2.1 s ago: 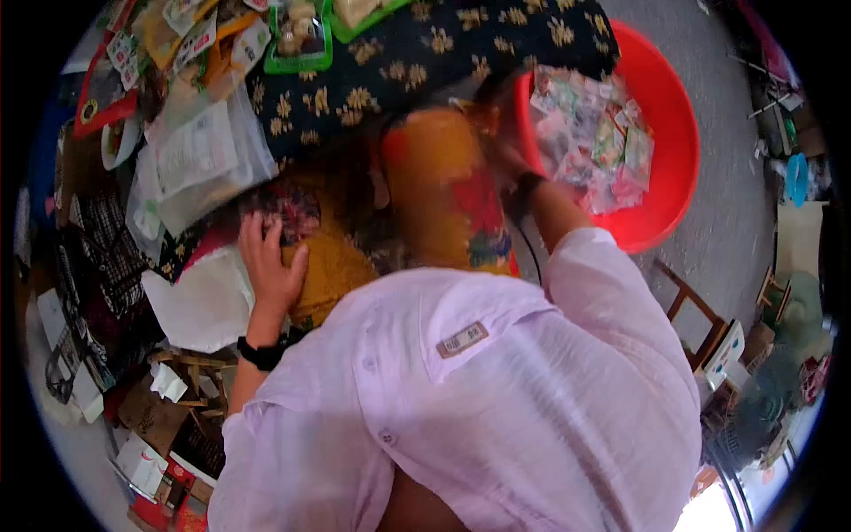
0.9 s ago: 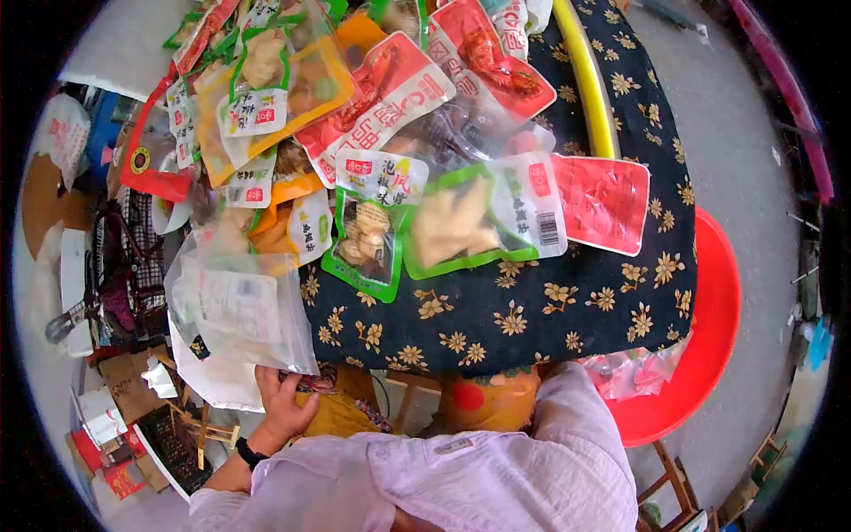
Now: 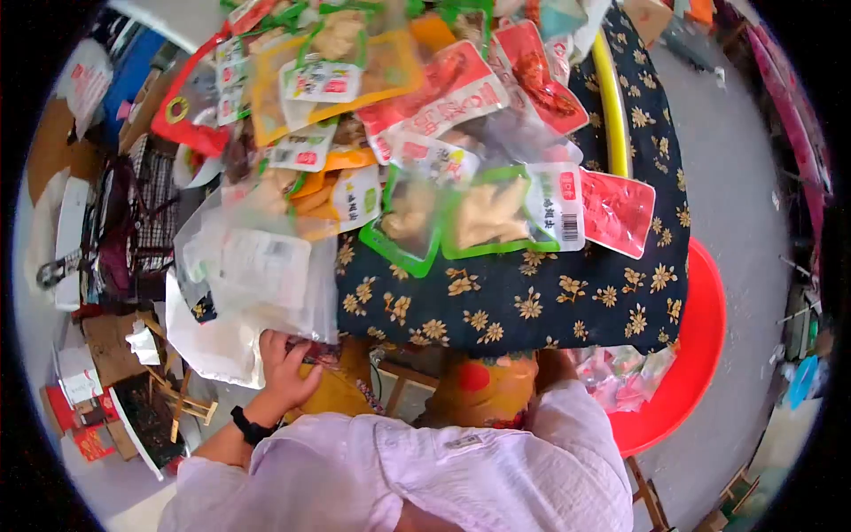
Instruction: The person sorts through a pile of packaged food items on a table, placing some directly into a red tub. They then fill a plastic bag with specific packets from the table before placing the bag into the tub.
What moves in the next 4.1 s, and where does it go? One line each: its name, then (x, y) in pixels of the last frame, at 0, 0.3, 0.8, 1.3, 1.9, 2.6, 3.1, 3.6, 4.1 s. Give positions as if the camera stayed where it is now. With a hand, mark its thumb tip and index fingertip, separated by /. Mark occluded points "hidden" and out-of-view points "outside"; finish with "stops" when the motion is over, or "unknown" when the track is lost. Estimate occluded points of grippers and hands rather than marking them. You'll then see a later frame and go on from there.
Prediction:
small yellow snack packet with white top: hidden hidden (539, 383) (517, 401) (514, 417) (535, 403) (577, 362) (567, 387) (569, 386)
left hand: (316, 366)/(307, 345) (317, 376)/(305, 356) (314, 412)/(303, 389) (298, 451)/(290, 420) (311, 432)/(318, 424) (334, 447)/(337, 440) (343, 456)/(346, 451) stops
right hand: (544, 313)/(551, 306) (538, 319)/(545, 310) (531, 402)/(532, 391) (540, 404)/(534, 392) (535, 414)/(532, 398) (549, 394)/(553, 384) (591, 366)/(587, 345) (582, 378)/(581, 363) (583, 378)/(584, 362)

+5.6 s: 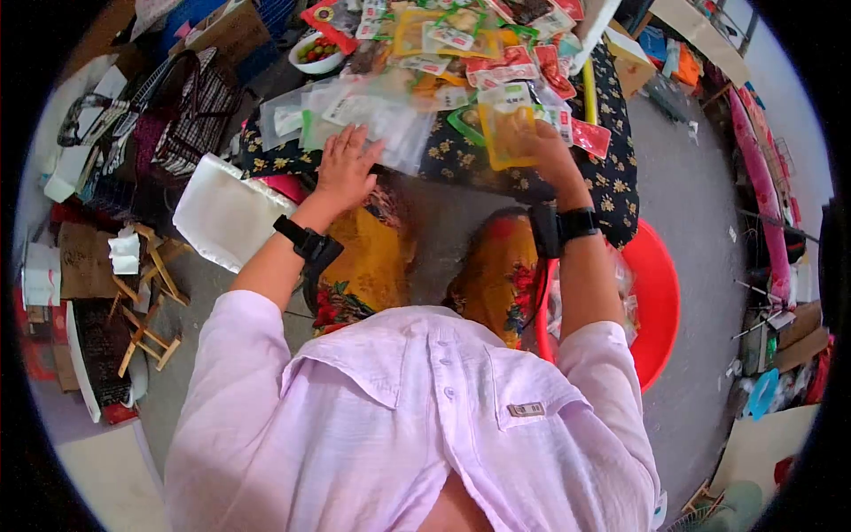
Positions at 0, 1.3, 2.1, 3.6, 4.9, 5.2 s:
crumpled clear wrapper with white label: (379, 120) (393, 110) (649, 158) (621, 142) stops
left hand: (370, 173)/(381, 142) (394, 162)/(390, 150) (387, 161)/(382, 137) (365, 257)/(362, 251) (376, 262)/(370, 247) (371, 268)/(366, 259)
right hand: (519, 132)/(514, 124) (417, 116)/(422, 118) (674, 146)/(669, 139) (641, 177)/(644, 179) (493, 152)/(511, 135) (494, 153)/(511, 136)

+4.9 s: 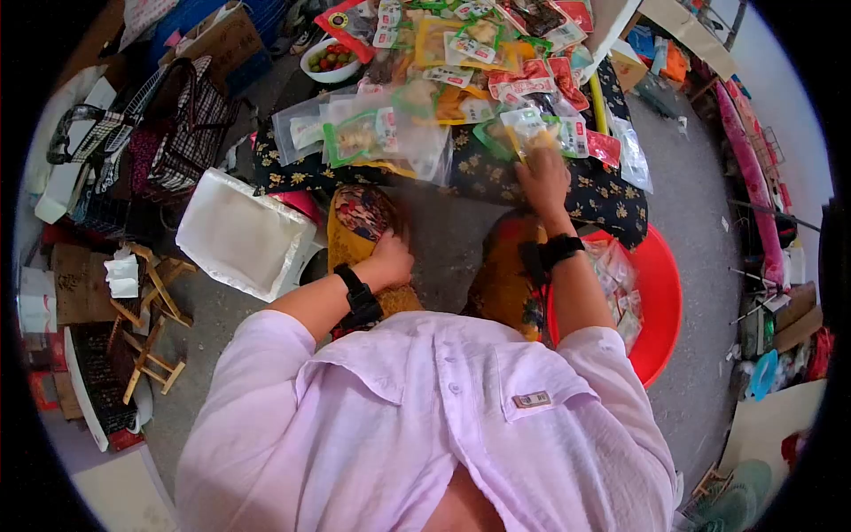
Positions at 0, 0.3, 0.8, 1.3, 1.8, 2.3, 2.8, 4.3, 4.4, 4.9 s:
green-edged snack packet: (476, 40) (476, 40) (476, 40) (476, 40) (476, 40) (477, 38) (499, 88) (527, 153) (522, 156) (497, 162)
clear zip bag with green packets: (383, 136) (383, 136) (383, 136) (383, 136) (373, 136) (378, 134) (377, 129) (402, 130) (407, 132) (414, 140)
left hand: (406, 277)/(399, 262) (403, 284)/(396, 275) (408, 274)/(404, 271) (431, 182)/(427, 174) (434, 143)/(423, 127) (431, 128)/(423, 123) (466, 143)/(457, 102) (457, 141)/(459, 131) (464, 152)/(467, 138) (468, 165)/(473, 150)
right hand: (520, 166)/(536, 149) (521, 166)/(537, 150) (521, 167)/(537, 150) (526, 167)/(543, 150) (497, 58)/(507, 54) (479, 61)/(489, 62) (514, 96)/(514, 94) (555, 169)/(551, 158) (548, 168)/(543, 156) (511, 167)/(505, 158)

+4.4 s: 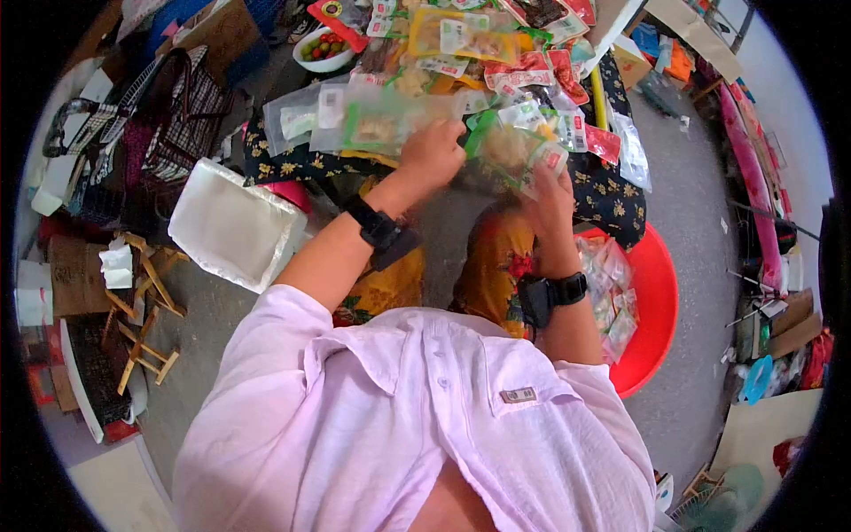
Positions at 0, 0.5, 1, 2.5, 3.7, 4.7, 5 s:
green-edged snack packet: (515, 149) (488, 155) (451, 127) (427, 116) hidden hidden hidden
clear zip bag with green packets: (396, 122) (403, 130) (406, 122) (415, 123) (412, 108) (611, 332) (607, 340)
left hand: (455, 144)/(459, 130) (458, 158)/(464, 142) (454, 155)/(456, 139) (455, 168)/(455, 148) (418, 155)/(411, 123) (408, 151)/(403, 131) (410, 152)/(401, 134)
right hand: (542, 163)/(538, 150) (504, 160)/(498, 151) (459, 155)/(456, 147) (444, 133)/(441, 125) (428, 76)/(437, 80) (621, 327)/(621, 327) (624, 337)/(624, 339)

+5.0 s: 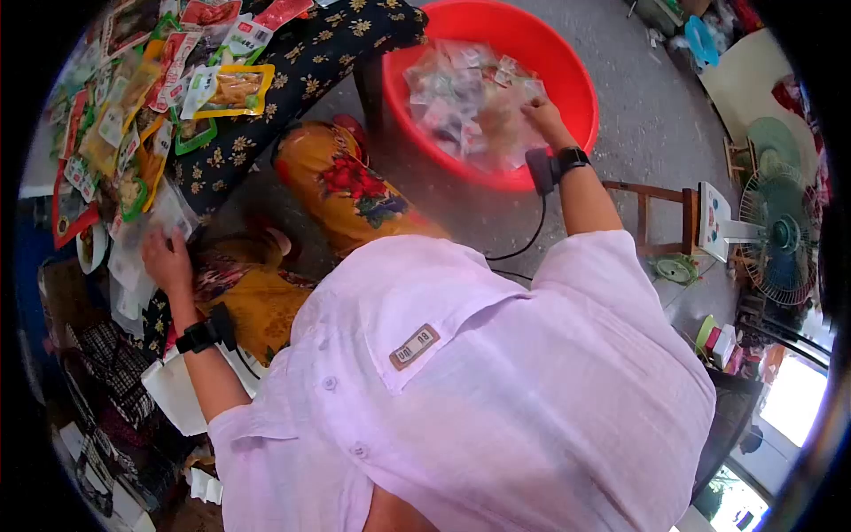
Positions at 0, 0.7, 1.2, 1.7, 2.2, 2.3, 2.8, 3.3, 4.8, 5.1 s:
clear zip bag with yellow packets: (122, 113) (122, 113) (122, 113) (121, 108) (114, 121) (105, 129) (113, 98) (109, 136) (234, 234) (404, 131)
left hand: (174, 228)/(159, 226) (174, 229)/(157, 226) (172, 239)/(155, 233) (201, 270)/(184, 259) (192, 267)/(179, 259) (191, 268)/(179, 261) (196, 268)/(183, 263) (132, 221)/(107, 216) (168, 236)/(183, 228) (222, 249)/(221, 245)
right hand: (521, 108)/(525, 109) (479, 149)/(481, 147) (321, 78)/(319, 75) (155, 66)/(162, 53) (132, 87)/(138, 82) (118, 89)/(124, 86) (105, 48)/(113, 43) (105, 50)/(108, 52) (250, 181)/(250, 172) (454, 93)/(449, 88)

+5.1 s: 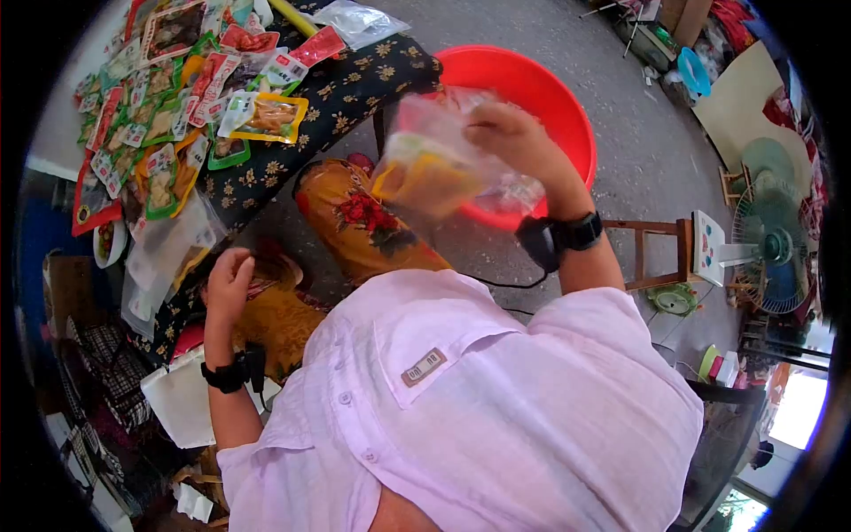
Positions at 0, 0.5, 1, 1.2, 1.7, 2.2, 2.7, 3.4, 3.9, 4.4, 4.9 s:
clear zip bag with yellow packets: (432, 162) (494, 168) (557, 130) (548, 164) (509, 143) hidden hidden hidden hidden hidden hidden
empty clear zip bag: (175, 242) (175, 242) (175, 242) (175, 242) (175, 242) (175, 242) (170, 247) (167, 256) (174, 268) (183, 240) (185, 235)
left hand: (250, 261)/(248, 257) (247, 292)/(241, 285) (250, 288)/(244, 280) (252, 287)/(245, 281) (240, 288)/(231, 278) (192, 281)/(173, 273) (160, 293)/(141, 291) (144, 301)/(140, 291) (162, 321)/(156, 315) (152, 272)/(147, 266) (131, 212)/(119, 211)
right hand: (471, 134)/(466, 130) (502, 162)/(502, 164) (572, 135)/(574, 136) (558, 182)/(561, 182) (456, 146)/(455, 142) (261, 186)/(257, 180) (209, 219)/(201, 212) (197, 213)/(198, 202) (197, 254)/(194, 250) (206, 226)/(207, 225) (205, 218)/(205, 217)

